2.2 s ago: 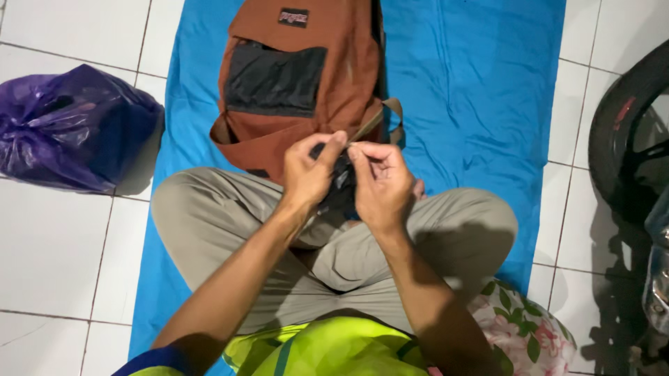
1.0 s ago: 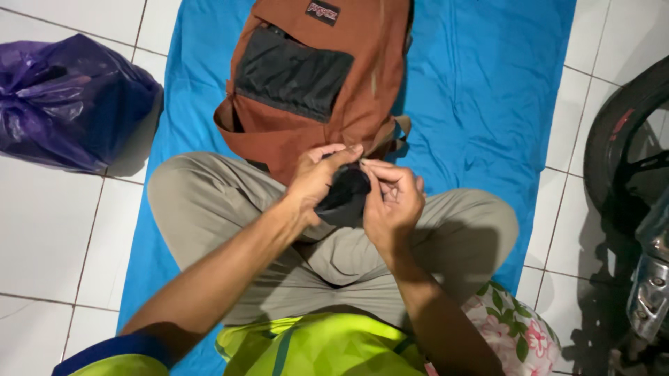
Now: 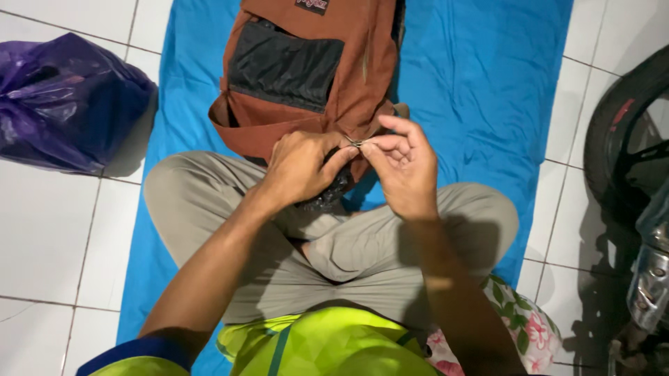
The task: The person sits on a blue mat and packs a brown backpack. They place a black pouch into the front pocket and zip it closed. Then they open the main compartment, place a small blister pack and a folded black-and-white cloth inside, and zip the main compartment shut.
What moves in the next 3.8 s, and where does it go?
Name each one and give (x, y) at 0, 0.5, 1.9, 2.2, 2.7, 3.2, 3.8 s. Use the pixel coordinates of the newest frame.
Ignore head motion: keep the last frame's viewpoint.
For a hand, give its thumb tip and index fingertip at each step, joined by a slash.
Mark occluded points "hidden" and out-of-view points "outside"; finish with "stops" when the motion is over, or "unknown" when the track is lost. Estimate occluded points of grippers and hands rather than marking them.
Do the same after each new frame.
black pouch: (329, 188) (328, 190) (387, 125) (371, 99) (378, 102) (339, 226) (358, 173)
small metal clip: (354, 143) (355, 146) (396, 147) (397, 123) (389, 122) (389, 120) (376, 101)
left hand: (354, 151)/(348, 150) (353, 155)/(353, 149) (401, 134)/(406, 143) (392, 122)/(399, 127) (402, 109)/(415, 108) (362, 219)/(351, 202) (356, 156)/(352, 147)
right hand: (369, 148)/(381, 124) (369, 153)/(381, 151) (402, 153)/(415, 158) (400, 129)/(409, 138) (392, 130)/(397, 141) (402, 124)/(417, 123) (388, 102)/(401, 98)

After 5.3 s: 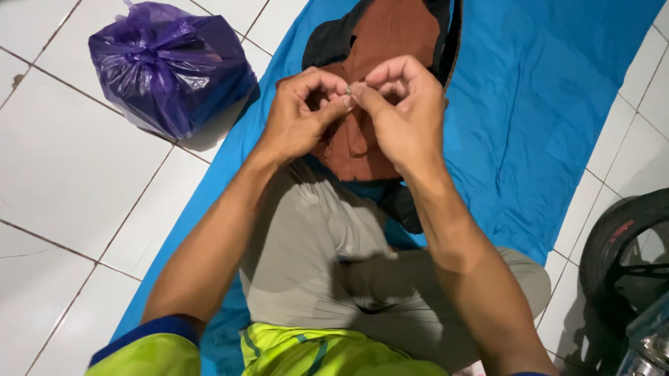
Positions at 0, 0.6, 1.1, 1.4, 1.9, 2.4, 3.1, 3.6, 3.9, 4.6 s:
brown backpack: (371, 68) (374, 73) (385, 78) (391, 79) (392, 80) (384, 89) (394, 107) (402, 108) stops
small metal clip: (348, 92) (374, 109) (383, 120) (393, 122) (396, 122) (395, 146) (383, 173) (388, 174) (400, 170) (436, 158)
left hand: (351, 101)/(347, 94) (358, 115)/(355, 109) (366, 127)/(374, 101) (386, 139)/(391, 110) (380, 127)/(385, 116) (376, 153)/(382, 143) (374, 179)/(367, 171) (371, 174)/(390, 161) (389, 169)/(393, 160) (431, 156)/(424, 146)
right hand: (358, 87)/(372, 81) (389, 106)/(407, 115) (400, 118)/(418, 123) (412, 121)/(431, 122) (412, 123)/(437, 130) (410, 149)/(435, 155) (384, 185)/(398, 197) (387, 181)/(397, 199) (415, 172)/(431, 175) (435, 162)/(441, 160)

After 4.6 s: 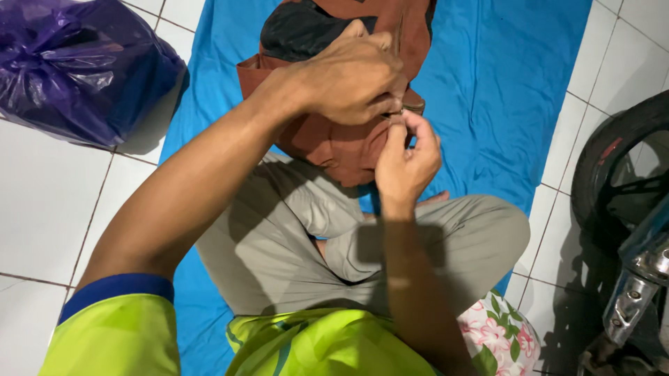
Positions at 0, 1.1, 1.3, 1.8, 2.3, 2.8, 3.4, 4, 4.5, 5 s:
small metal clip: (398, 112) (396, 103) (395, 103) (397, 104) (403, 98) (398, 99) stops
left hand: (389, 111)/(381, 100) (392, 89)/(379, 101) (393, 86)/(381, 101) (393, 87)/(386, 102) (395, 104)/(387, 89) (390, 99)/(387, 90) (388, 101)/(385, 93) (388, 100)/(386, 93) (389, 91)/(387, 90) (389, 99)/(381, 88)

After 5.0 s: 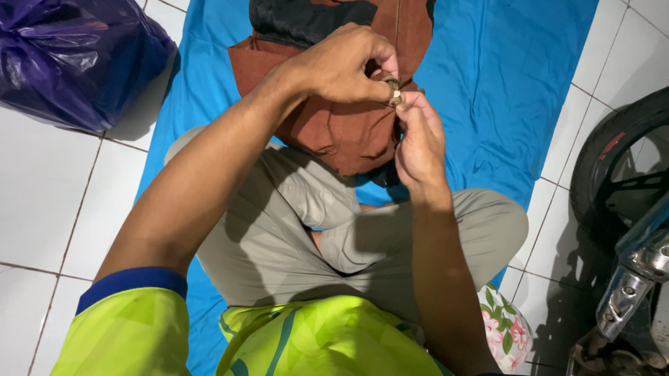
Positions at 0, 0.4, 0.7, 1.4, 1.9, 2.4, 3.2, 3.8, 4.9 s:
brown backpack: (341, 52) (341, 51) (340, 49) (342, 49) (335, 52) (342, 53) (348, 51) (341, 47) (381, 55)
black pouch: (386, 175) (386, 175) (386, 175) (386, 175) (386, 175) (386, 175) (386, 175) (377, 157) (465, 98)
small metal clip: (396, 96) (396, 97) (394, 93) (387, 114) (412, 103) (432, 106) (432, 106) (432, 106) hidden
left hand: (389, 95)/(382, 83) (388, 96)/(381, 83) (383, 88)/(381, 77) (363, 110)/(367, 101) (342, 104)/(343, 98) (346, 86)/(350, 77) (330, 97)/(349, 88) (316, 88)/(340, 74) (388, 161)/(390, 148)
right hand: (403, 106)/(397, 104) (402, 106)/(396, 104) (402, 104)/(402, 102) (391, 110)/(397, 112) (416, 96)/(413, 100) (365, 140)/(384, 114) (427, 124)/(435, 113) (364, 162)/(373, 129) (445, 104)/(442, 56)

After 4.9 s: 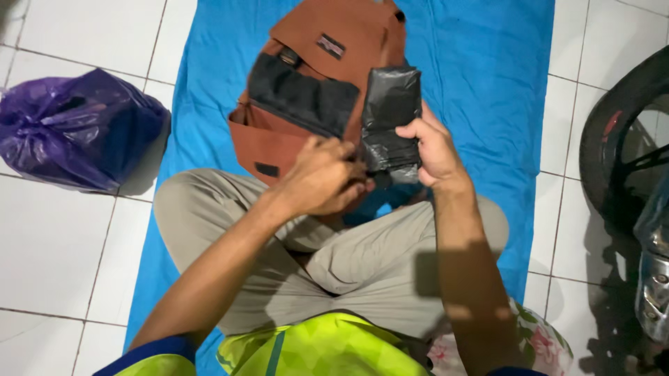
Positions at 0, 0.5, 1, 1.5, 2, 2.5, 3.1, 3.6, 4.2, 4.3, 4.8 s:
brown backpack: (319, 104) (337, 89) (337, 89) (337, 89) (337, 89) (337, 89) (337, 89) (337, 89) (323, 91) (309, 90) (260, 77)
black pouch: (392, 123) (398, 123) (403, 125) (420, 138) (407, 136) (420, 126) (431, 103) (465, 102) (439, 114) (428, 117) (221, 79)
left hand: (360, 189)/(361, 178) (378, 110)/(374, 103) (380, 120)/(381, 103) (377, 117)/(383, 107) (379, 128)/(380, 110) (391, 129)/(389, 105) (401, 121)/(389, 89) (421, 129)/(403, 113) (364, 153)/(366, 145) (346, 141)/(348, 129) (237, 129)/(230, 106)
right hand: (405, 130)/(397, 91) (402, 136)/(395, 91) (396, 120)/(396, 89) (410, 125)/(404, 114) (409, 131)/(404, 93) (404, 131)/(400, 107) (439, 112)/(430, 83) (446, 102)/(454, 92) (413, 113)/(426, 93) (405, 117)/(414, 91) (247, 84)/(252, 45)

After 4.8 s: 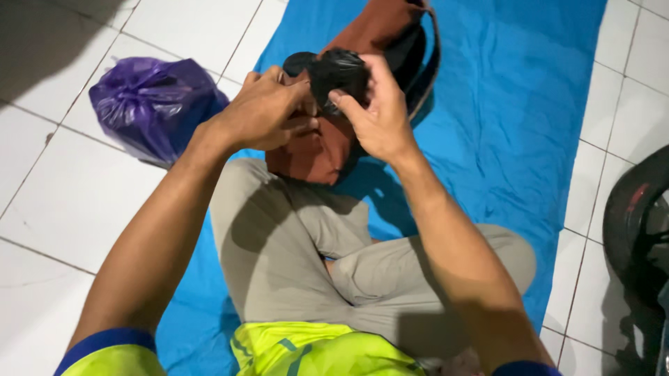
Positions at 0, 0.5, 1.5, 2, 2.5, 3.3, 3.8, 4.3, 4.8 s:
black pouch: (339, 77) (328, 89) (333, 137) hidden hidden hidden hidden hidden hidden
left hand: (311, 132)/(309, 112) (298, 145)/(295, 122) (302, 167)/(310, 152) (301, 159)/(304, 146) (304, 153)/(309, 129) (317, 131)/(310, 123) (323, 142)/(317, 130) (354, 147)/(355, 137) (350, 138)/(344, 133)
right hand: (332, 95)/(345, 64) (329, 104)/(331, 75) (337, 150)/(337, 141) (336, 145)/(330, 145) (338, 131)/(341, 108) (358, 146)/(367, 147) (368, 153)/(366, 156) (365, 151)/(366, 155) (351, 143)/(354, 132)

